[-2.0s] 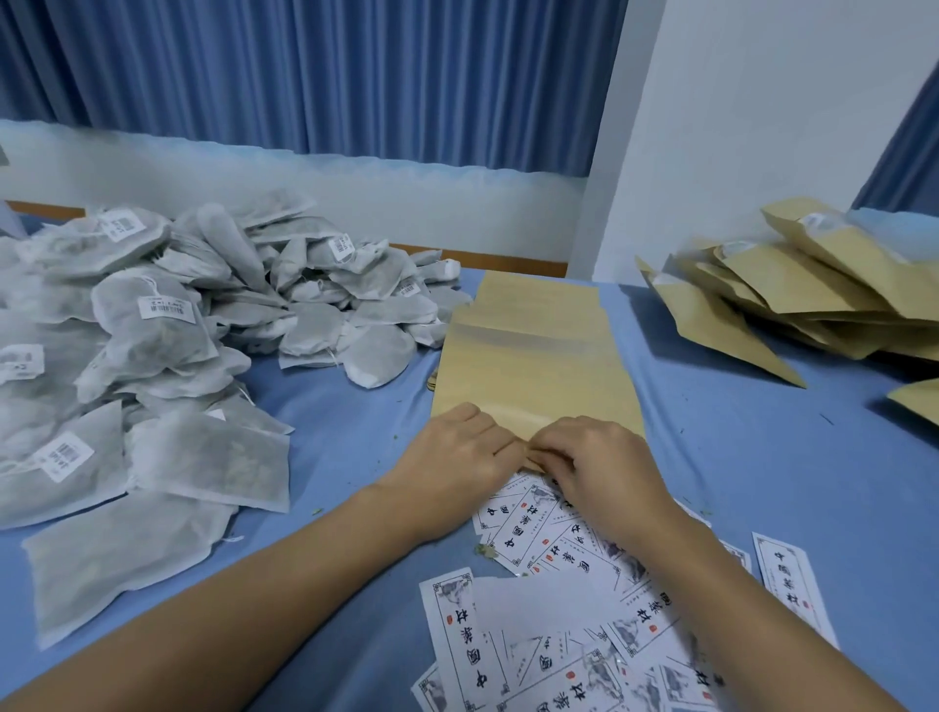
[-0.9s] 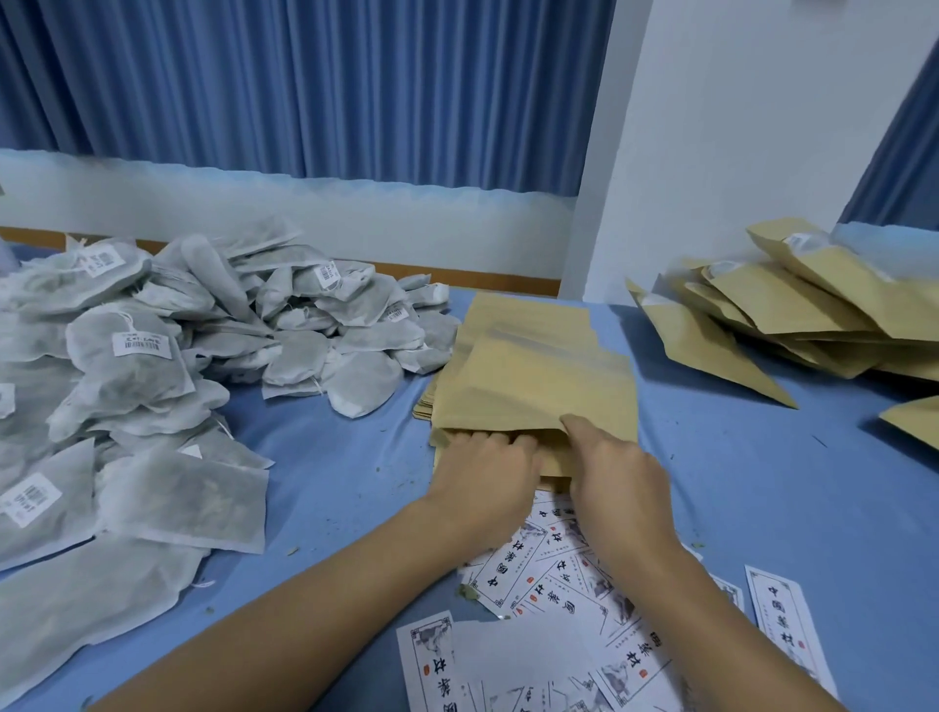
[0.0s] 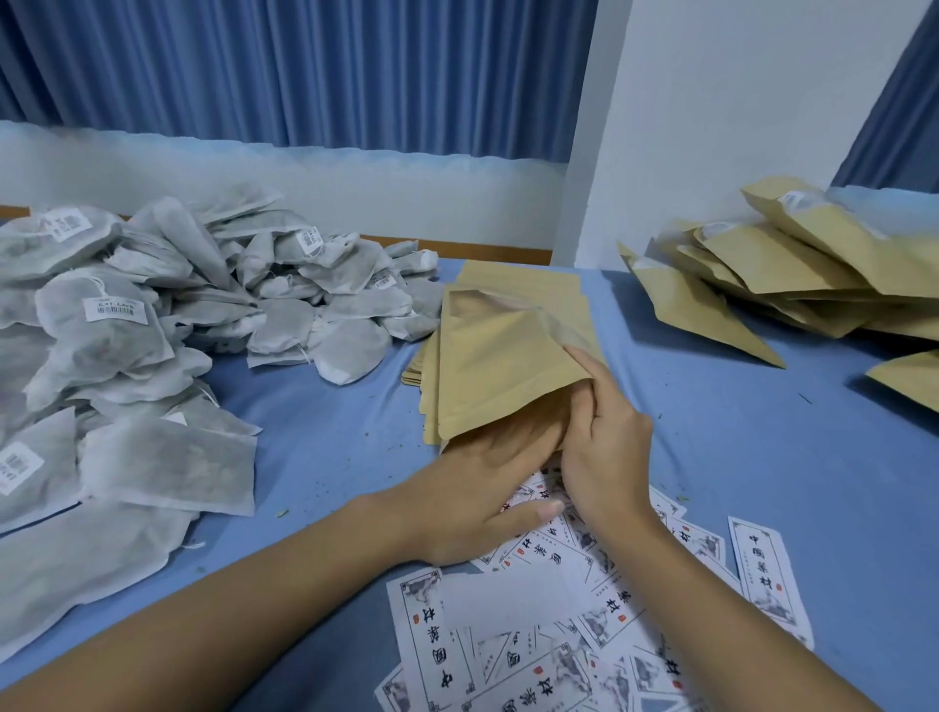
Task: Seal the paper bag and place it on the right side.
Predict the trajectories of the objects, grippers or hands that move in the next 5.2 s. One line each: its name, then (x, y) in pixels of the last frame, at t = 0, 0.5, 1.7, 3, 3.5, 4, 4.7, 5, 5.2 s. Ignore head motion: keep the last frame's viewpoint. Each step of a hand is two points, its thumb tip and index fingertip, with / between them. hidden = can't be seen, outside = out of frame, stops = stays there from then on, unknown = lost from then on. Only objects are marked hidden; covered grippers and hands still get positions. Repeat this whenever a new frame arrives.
kraft paper bag: (511, 360) (509, 346) (506, 356) (529, 355) (530, 361) (541, 352) (488, 352) (487, 359) (466, 349)
printed label card: (521, 528) (544, 537) (541, 546) (550, 337) hidden hidden hidden hidden hidden
small white sachet: (351, 349) (351, 349) (351, 349) (351, 349) (346, 343) (493, 384) hidden hidden hidden
left hand: (562, 491)/(576, 407) (574, 587)/(557, 521) (563, 611)/(497, 567) (544, 379)/(555, 384) (382, 378)/(368, 356) (496, 412)/(495, 400) (484, 378)/(479, 364) (524, 387)/(534, 391) (478, 405)/(466, 421)
right hand: (587, 381)/(564, 345) (563, 390)/(549, 358) (558, 390)/(547, 372) (568, 389)/(551, 389) (557, 391)/(546, 382) (563, 387)/(545, 387) (539, 403)/(520, 369) (546, 408)/(534, 374) (534, 440)/(511, 387)

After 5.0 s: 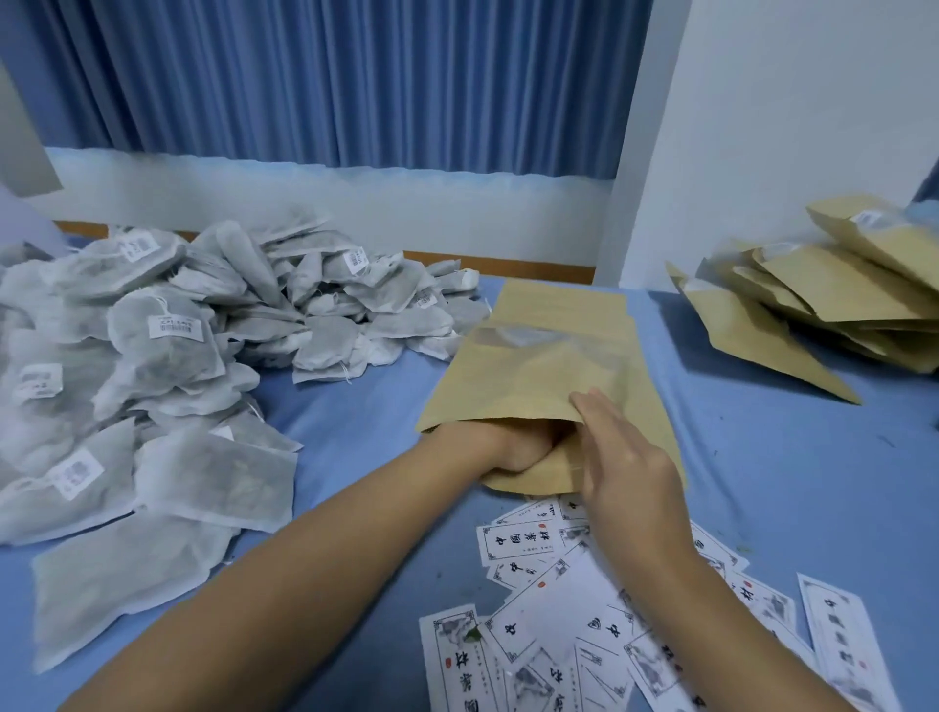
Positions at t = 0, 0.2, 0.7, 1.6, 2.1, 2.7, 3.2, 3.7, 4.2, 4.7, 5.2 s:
kraft paper bag: (528, 385) (508, 374) (520, 376) (538, 370) (544, 370) (564, 360) (546, 359) (541, 371) (532, 375) (528, 371) (540, 373)
small white sachet: hidden hidden hidden (302, 311) (302, 368) (383, 431) (383, 431) (383, 431) (378, 470) (515, 499) (535, 461)
left hand: (566, 415)/(577, 419) (519, 433)/(505, 449) (372, 272)/(334, 217) (383, 393)/(380, 345) (441, 385)/(430, 368) (547, 469)/(561, 454) (558, 384)/(572, 368) (576, 405)/(572, 426) (426, 493)/(431, 464) (520, 483)/(532, 451) (491, 469)/(526, 436)
right hand: (591, 440)/(579, 403) (577, 472)/(553, 415) (567, 435)/(558, 412) (584, 434)/(570, 416) (588, 429)/(575, 411) (608, 425)/(581, 416) (593, 429)/(573, 391) (599, 430)/(577, 404) (594, 432)/(580, 415) (590, 455)/(575, 423) (599, 428)/(587, 415)

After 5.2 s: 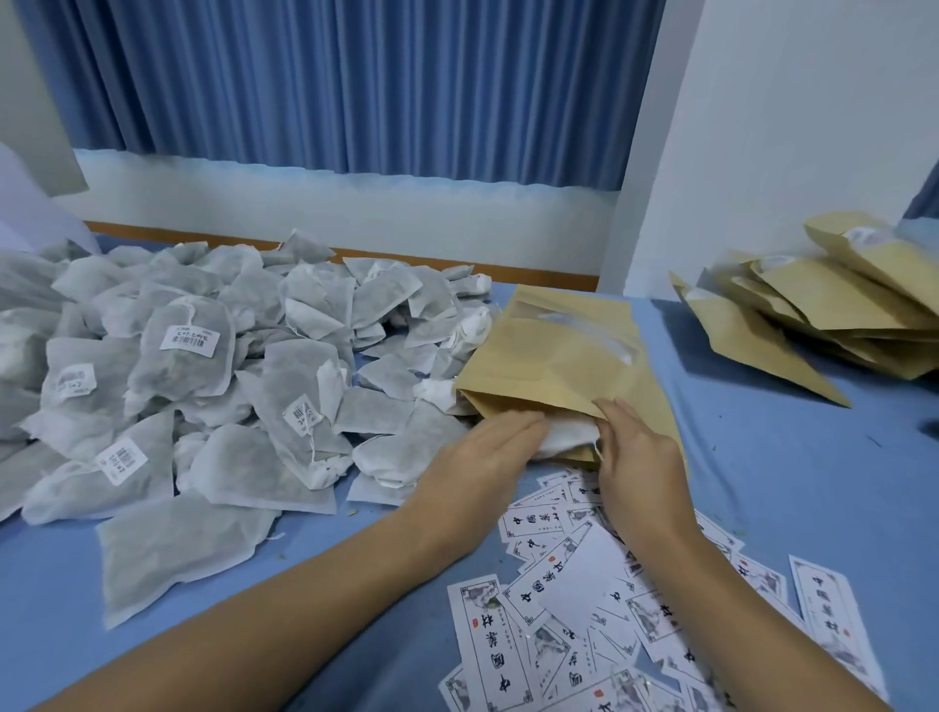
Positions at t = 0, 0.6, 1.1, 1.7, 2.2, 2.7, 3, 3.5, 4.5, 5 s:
kraft paper bag: (555, 370) (542, 367) (548, 373) (581, 371) (562, 360) (528, 370) (546, 372) (588, 366) (590, 367) (571, 353)
small white sachet: (440, 393) (440, 393) (440, 393) (486, 403) (556, 444) hidden hidden hidden hidden hidden
small white sachet with barcode: (469, 332) (469, 332) (469, 332) (469, 332) (469, 332) (469, 332) (469, 332) (469, 332) (470, 332) (559, 403)
left hand: (510, 457)/(543, 426) (555, 383)/(552, 370) (567, 453)/(582, 451) (475, 414)/(483, 387) (537, 458)/(563, 421) (559, 411)/(553, 388) (579, 458)/(589, 445) (473, 412)/(460, 345) (461, 362)/(457, 333) (557, 467)/(581, 442)
right hand: (609, 421)/(597, 410) (611, 420)/(601, 383) (619, 428)/(611, 389) (646, 437)/(627, 397) (626, 421)/(612, 390) (628, 469)/(592, 377) (632, 452)/(615, 367) (651, 443)/(625, 370) (646, 406)/(632, 380) (633, 409)/(617, 375)

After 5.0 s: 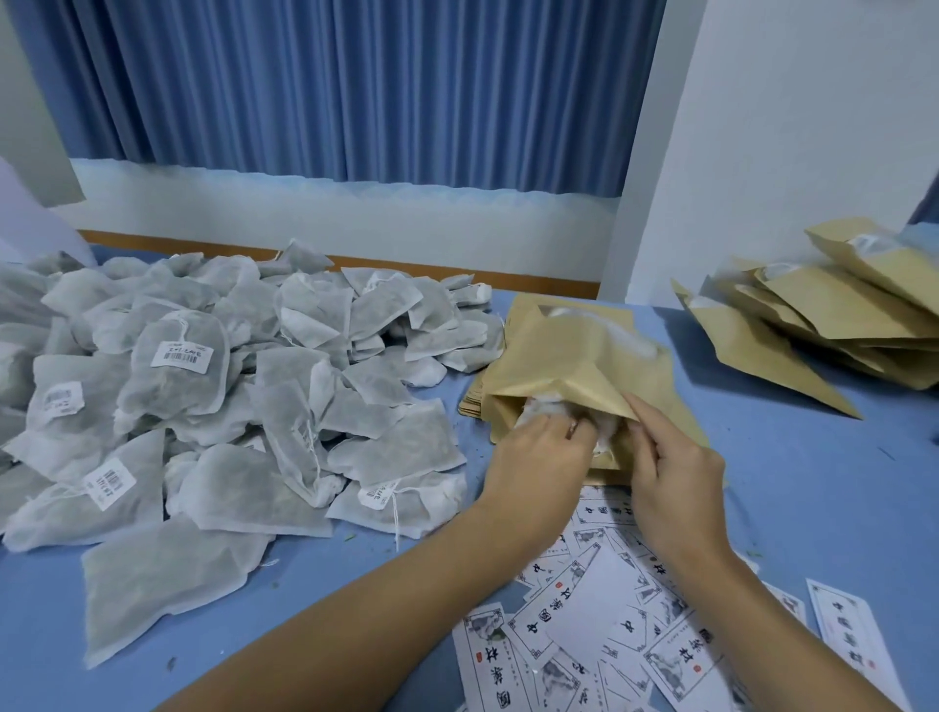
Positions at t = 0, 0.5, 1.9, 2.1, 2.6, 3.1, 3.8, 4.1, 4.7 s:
kraft paper bag: (575, 367) (594, 367) (525, 393) (551, 396) (566, 394) (558, 385) (571, 389) (589, 398) (616, 401)
left hand: (563, 485)/(587, 459) (637, 428)/(635, 418) (476, 398)/(521, 416) (519, 407)/(569, 445) (496, 403)/(540, 420) (645, 420)/(635, 427) (647, 434)/(641, 442) (646, 435)/(633, 437) (635, 428)/(629, 432)
right hand: (641, 425)/(624, 389) (668, 425)/(653, 388) (704, 426)/(689, 442) (635, 434)/(627, 452) (677, 426)/(666, 428) (657, 429)/(646, 440) (653, 435)/(653, 455) (657, 433)/(658, 451) (664, 432)/(663, 439)

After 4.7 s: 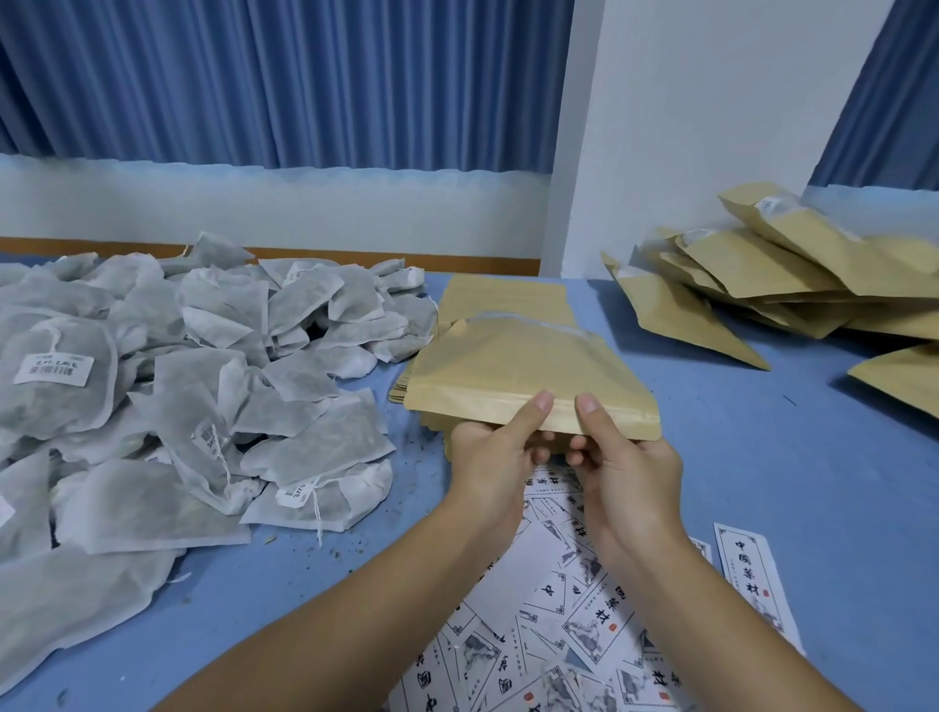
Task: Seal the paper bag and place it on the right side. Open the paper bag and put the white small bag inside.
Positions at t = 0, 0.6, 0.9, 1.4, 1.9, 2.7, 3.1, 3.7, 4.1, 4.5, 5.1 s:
kraft paper bag: (531, 374) (533, 372) (553, 376) (564, 380) (587, 381) (602, 379) (580, 381) (650, 293) (700, 264) stops
kraft paper bag: (467, 386) (467, 386) (467, 386) (467, 386) (467, 386) (467, 386) (467, 386) (467, 386) (467, 386) (497, 385) (499, 393)
left hand: (550, 399)/(547, 404) (547, 397)/(542, 402) (545, 399)/(541, 404) (554, 409)/(541, 420) (549, 405)/(545, 406) (522, 376)/(541, 423) (527, 413)/(518, 389) (606, 330)/(602, 282) (626, 310)/(621, 295) (558, 438)/(541, 366) (518, 468)/(491, 422)
right hand: (577, 401)/(578, 408) (570, 397)/(569, 406) (561, 406)/(562, 410) (559, 411)/(563, 422) (571, 403)/(573, 411) (593, 391)/(561, 417) (615, 435)/(623, 390) (694, 348)/(703, 311) (675, 277)/(662, 278) (579, 367)/(568, 373) (544, 420)/(546, 394)

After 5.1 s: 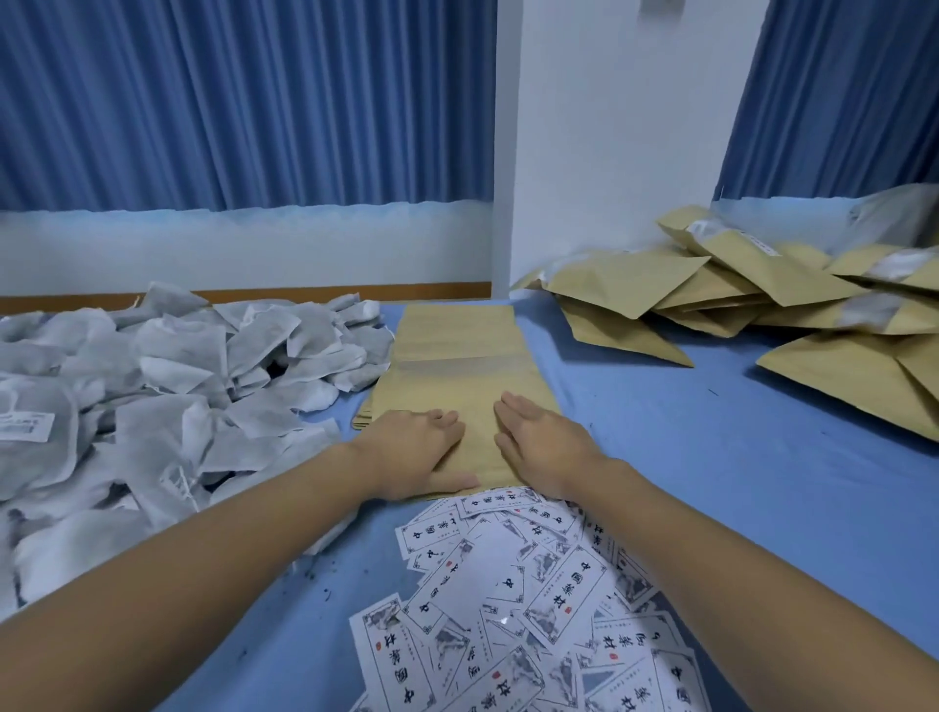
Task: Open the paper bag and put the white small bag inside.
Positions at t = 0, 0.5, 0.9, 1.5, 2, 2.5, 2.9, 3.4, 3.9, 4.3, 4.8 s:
kraft paper bag: (458, 411) (463, 415) (466, 413) (462, 397) (447, 414) (451, 417) (462, 410) (446, 401) (462, 407) (455, 366) (448, 374)
left hand: (478, 476)/(451, 438) (472, 475)/(462, 450) (464, 502)/(446, 471) (444, 452)/(439, 450) (471, 439)/(461, 478) (453, 452)/(459, 482) (449, 482)/(461, 491) (449, 469)/(474, 485) (455, 495)/(470, 525) (408, 436)/(411, 449) (470, 421)/(464, 402)
right hand: (499, 431)/(499, 407) (480, 490)/(500, 473) (480, 502)/(501, 481) (496, 452)/(503, 454) (460, 468)/(446, 481) (470, 473)/(457, 467) (470, 490)/(463, 495) (482, 452)/(482, 463) (473, 484)/(469, 473) (518, 400)/(485, 376) (523, 435)/(486, 360)

